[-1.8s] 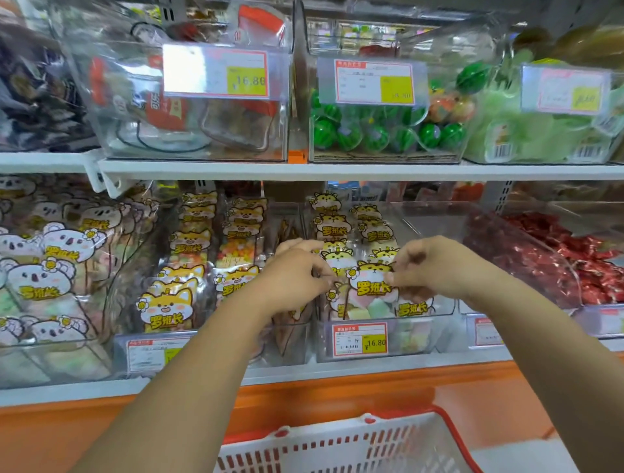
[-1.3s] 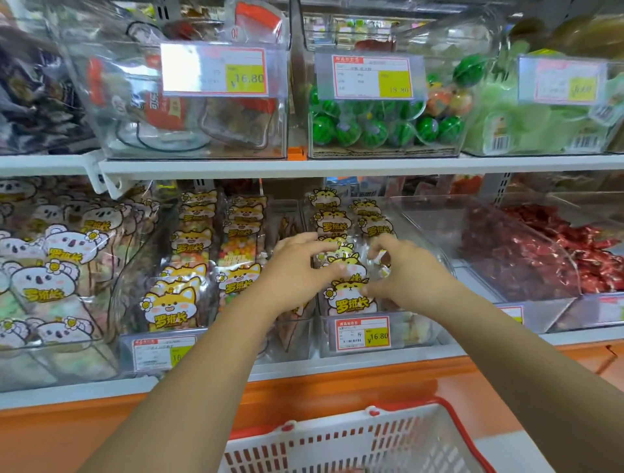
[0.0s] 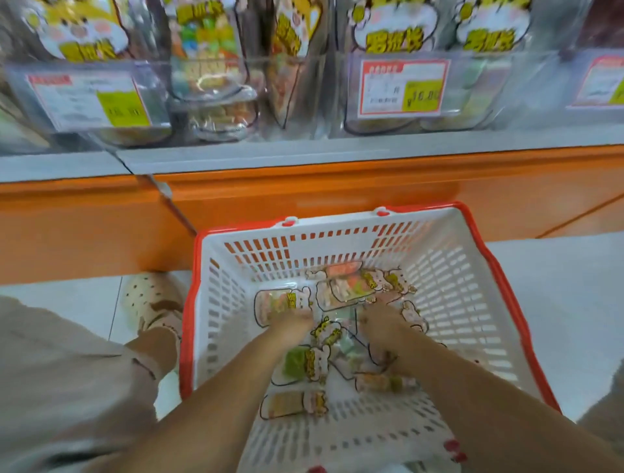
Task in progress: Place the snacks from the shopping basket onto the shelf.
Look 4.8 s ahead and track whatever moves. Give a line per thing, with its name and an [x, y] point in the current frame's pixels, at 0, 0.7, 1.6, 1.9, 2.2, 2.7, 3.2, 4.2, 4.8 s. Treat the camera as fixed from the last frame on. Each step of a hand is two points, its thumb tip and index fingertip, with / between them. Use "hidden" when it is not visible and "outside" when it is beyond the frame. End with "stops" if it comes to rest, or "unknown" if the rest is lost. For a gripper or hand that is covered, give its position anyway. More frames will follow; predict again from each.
giraffe marshmallow packet: [341, 346] [334, 341] [303, 360] [300, 354] [299, 348] [311, 331] [332, 338] [366, 205] outside
giraffe marshmallow packet: [341, 322] [327, 316] [288, 317] [279, 315] [277, 309] [297, 289] [311, 284] [325, 147] outside
giraffe marshmallow packet: [392, 288] [392, 288] [382, 295] [381, 293] [376, 291] [398, 307] [364, 321] [436, 204] outside
left hand: [312, 319]/[316, 325] [311, 313]/[312, 311] [288, 332]/[279, 310] [279, 327]/[269, 315] [278, 320]/[272, 309] [296, 303]/[291, 286] [326, 288]/[314, 279] [398, 179]/[358, 157] outside
right hand: [354, 336]/[363, 321] [330, 334]/[346, 328] [379, 309]/[387, 298] [358, 310]/[378, 283] [360, 294]/[369, 299] [411, 318]/[412, 319] [368, 347]/[355, 327] [442, 225]/[410, 211] outside

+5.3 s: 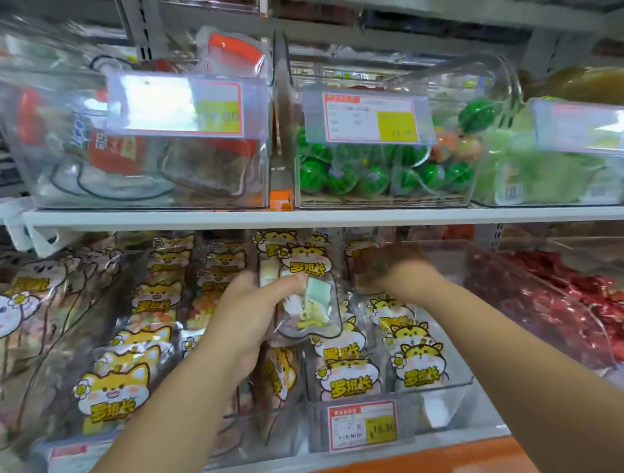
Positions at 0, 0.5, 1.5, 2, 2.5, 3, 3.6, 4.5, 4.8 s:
giraffe marshmallow packet: [308, 291] [321, 287] [372, 286] [374, 282] [375, 278] [378, 274] [378, 274] hidden hidden
giraffe marshmallow packet: [275, 268] [287, 266] [309, 274] [347, 279] [391, 301] [382, 316] [385, 314] [390, 312] [390, 312]
giraffe marshmallow packet: [365, 265] [371, 266] [359, 251] [359, 251] [359, 251] [359, 251] [359, 251] hidden hidden
left hand: [305, 279]/[293, 278] [341, 269]/[302, 267] [316, 273]/[312, 269] [347, 276]/[345, 273] [368, 296]/[362, 248] [361, 269]/[363, 253] [350, 258]/[350, 250] outside outside
right hand: [363, 281]/[365, 264] [378, 262]/[374, 268] [367, 306]/[382, 276] [366, 277]/[364, 284] [406, 306]/[417, 281] [404, 295]/[402, 291] [391, 295]/[412, 305] outside outside

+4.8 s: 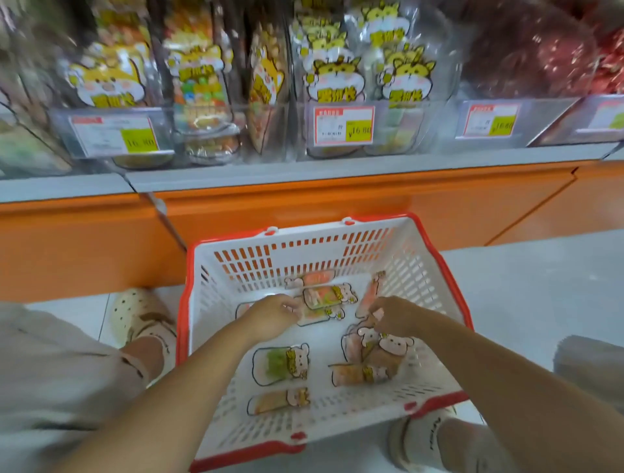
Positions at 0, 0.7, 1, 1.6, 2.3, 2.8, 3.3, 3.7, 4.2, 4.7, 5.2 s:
rabbit gummy packet: [359, 341] [343, 328] [315, 317] [295, 297] [280, 301] [276, 292] [304, 275] [315, 231] [395, 164] outside outside
rabbit gummy packet: [388, 355] [357, 336] [333, 332] [342, 289] [294, 314] [290, 308] [321, 288] [344, 257] [453, 187] outside outside
rabbit gummy packet: [359, 375] [359, 375] [359, 375] [359, 375] [359, 375] [340, 319] [332, 307] [360, 281] [459, 222] [593, 51] [492, 18]
left hand: [299, 311]/[302, 305] [323, 323]/[313, 300] [328, 323]/[315, 318] [297, 287]/[297, 292] [302, 318]/[284, 306] [294, 315]/[286, 302] [329, 300]/[320, 285] [361, 276]/[332, 236] [418, 182]/[402, 167] outside [480, 45]/outside
right hand: [375, 324]/[369, 306] [356, 321]/[352, 307] [337, 309]/[332, 299] [358, 283]/[361, 279] [345, 343]/[346, 336] [345, 313]/[340, 311] [325, 264]/[338, 250] [353, 261]/[359, 256] [430, 208]/[424, 178] [554, 53]/[515, 56] [469, 31]/[475, 9]

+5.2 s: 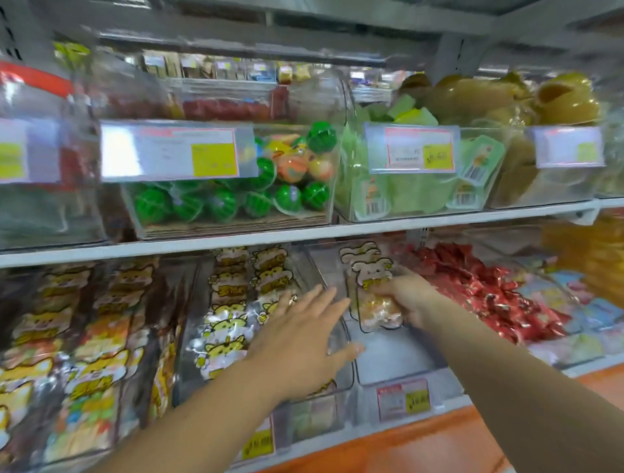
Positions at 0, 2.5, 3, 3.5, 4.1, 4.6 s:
left hand: [362, 343]/[351, 289] outside outside outside outside outside
right hand: [368, 295]/[368, 278] outside outside outside outside outside

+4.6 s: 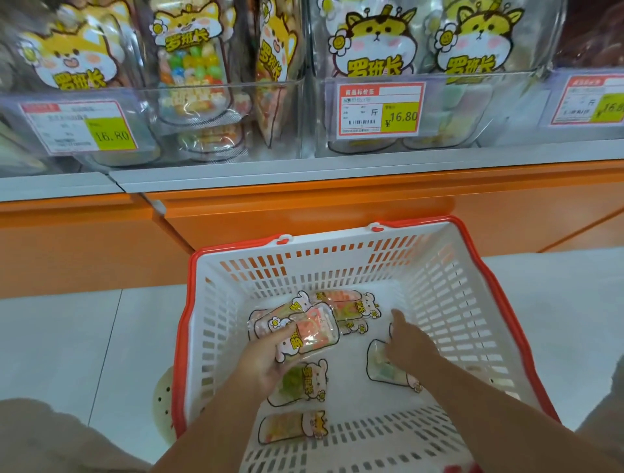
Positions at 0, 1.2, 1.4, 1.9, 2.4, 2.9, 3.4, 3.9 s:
rabbit gummy packet: hidden [541, 50] [541, 50] [541, 50] [541, 50] [541, 50] [541, 50] [525, 37]
rabbit pink gummy packet: [281, 316] [313, 293] [311, 290] [298, 297] [318, 294] [374, 228] outside outside
rabbit pink gummy packet: [308, 333] [353, 284] [348, 289] [327, 298] [353, 302] [411, 249] outside outside
left hand: [298, 328]/[298, 325] [299, 296]/[313, 285] [317, 312]/[319, 285] [325, 312]/[305, 285] [353, 329]/[336, 283] [440, 285]/[394, 212] outside outside
right hand: [388, 336]/[396, 311] [382, 313]/[372, 303] [369, 320]/[363, 320] [380, 322]/[384, 307] [373, 317]/[383, 312] [433, 243]/[424, 224] outside/[606, 6] [497, 50]/[529, 59]

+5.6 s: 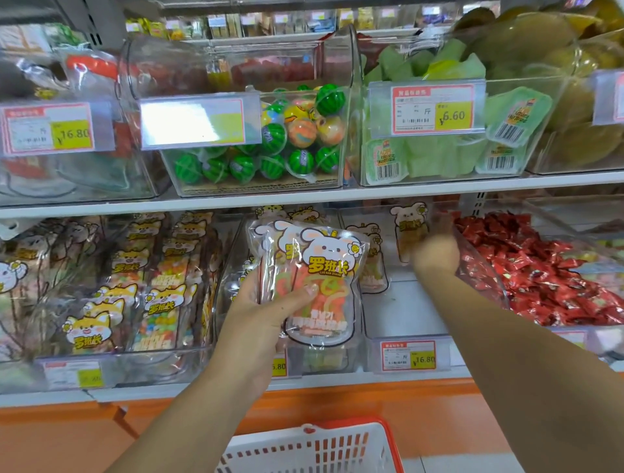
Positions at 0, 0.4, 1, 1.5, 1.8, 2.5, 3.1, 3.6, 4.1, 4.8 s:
rabbit gummy packet: [410, 232] [402, 248] [407, 246] [406, 243] [405, 240] [404, 236] [404, 236] hidden hidden hidden
rabbit pink gummy packet: [271, 263] [273, 259] [301, 257] [398, 245] [395, 246] [408, 261] [418, 274] [377, 295] hidden hidden
rabbit pink gummy packet: [292, 271] [294, 265] [325, 265] [418, 253] [405, 253] [413, 268] [421, 284] [385, 303] hidden hidden
rabbit pink gummy packet: [325, 287] [326, 281] [355, 283] [443, 269] [415, 264] [416, 276] [424, 293] [390, 314] hidden hidden
left hand: [318, 292]/[300, 263] [320, 284]/[300, 252] [350, 290]/[322, 253] [426, 267]/[401, 246] [398, 242]/[409, 256] [389, 246]/[406, 261] [406, 257]/[419, 266] outside outside outside
right hand: [426, 241]/[444, 223] [415, 247]/[417, 232] [416, 258]/[408, 252] [428, 271]/[423, 261] [404, 259]/[426, 248] [433, 290]/[413, 274] [459, 289]/[438, 273] outside outside outside

